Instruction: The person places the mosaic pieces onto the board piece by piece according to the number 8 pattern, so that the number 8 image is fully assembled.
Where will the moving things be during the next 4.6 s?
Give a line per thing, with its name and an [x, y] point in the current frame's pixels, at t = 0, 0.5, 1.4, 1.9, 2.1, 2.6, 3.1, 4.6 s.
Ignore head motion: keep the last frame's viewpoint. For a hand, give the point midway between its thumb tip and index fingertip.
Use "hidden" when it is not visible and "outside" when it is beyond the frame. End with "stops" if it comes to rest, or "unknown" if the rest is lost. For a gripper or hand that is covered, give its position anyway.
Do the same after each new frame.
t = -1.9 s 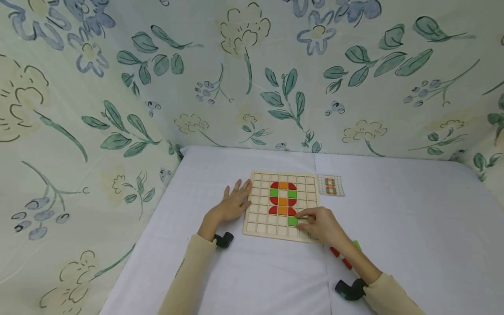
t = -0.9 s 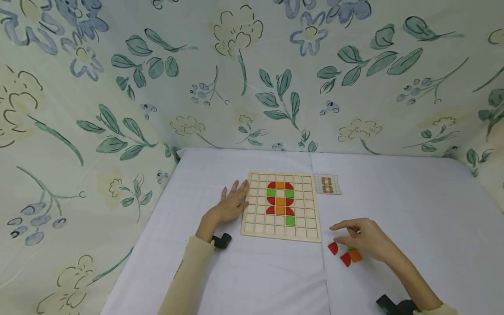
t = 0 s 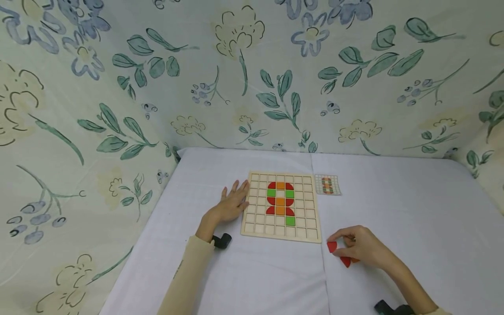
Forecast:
red quarter-circle tile: [332, 246] [331, 245] [291, 228] stops
orange square tile: [354, 261] [354, 261] [354, 261] [354, 261] [354, 261] [354, 261] [354, 261] [351, 250]
right hand: [335, 250] [332, 247] [295, 232] [296, 234] [295, 233] [296, 233] [341, 234] [359, 253]

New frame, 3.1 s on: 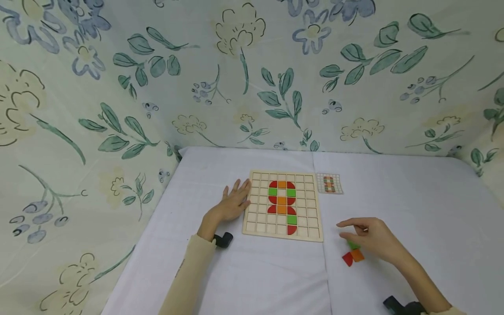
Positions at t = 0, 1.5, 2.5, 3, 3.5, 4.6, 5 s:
orange square tile: [358, 255] [353, 249] [325, 231] [292, 228] [286, 228] [281, 227] [281, 229]
right hand: [343, 233] [361, 253] [332, 234] [299, 231] [293, 230] [288, 230] [287, 232]

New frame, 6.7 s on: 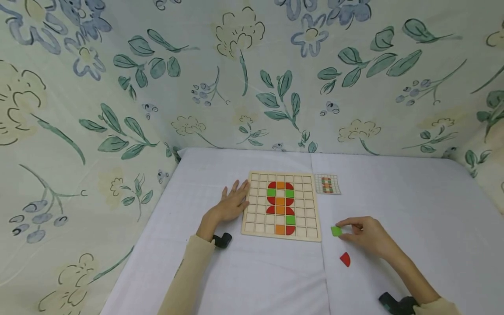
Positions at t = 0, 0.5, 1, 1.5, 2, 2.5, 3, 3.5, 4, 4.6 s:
green square tile: [336, 231] [314, 220] [279, 220] [274, 219] stops
red quarter-circle tile: [346, 259] [346, 259] [346, 259] [346, 259] [346, 259] [346, 259] [346, 259] [345, 258] [342, 248] [343, 242]
right hand: [343, 234] [320, 223] [282, 223] [279, 222] [276, 221] [286, 220] [337, 240] [349, 260] [345, 250] [348, 247]

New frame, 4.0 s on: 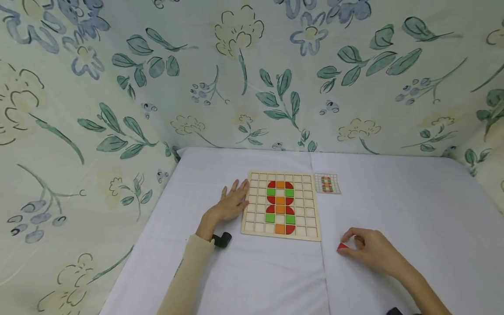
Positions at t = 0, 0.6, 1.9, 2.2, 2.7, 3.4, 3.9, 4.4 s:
red quarter-circle tile: [342, 247] [342, 241] [338, 237] [312, 230] [278, 227] [273, 227] stops
right hand: [345, 250] [348, 247] [344, 240] [316, 232] [282, 229] [278, 230] stops

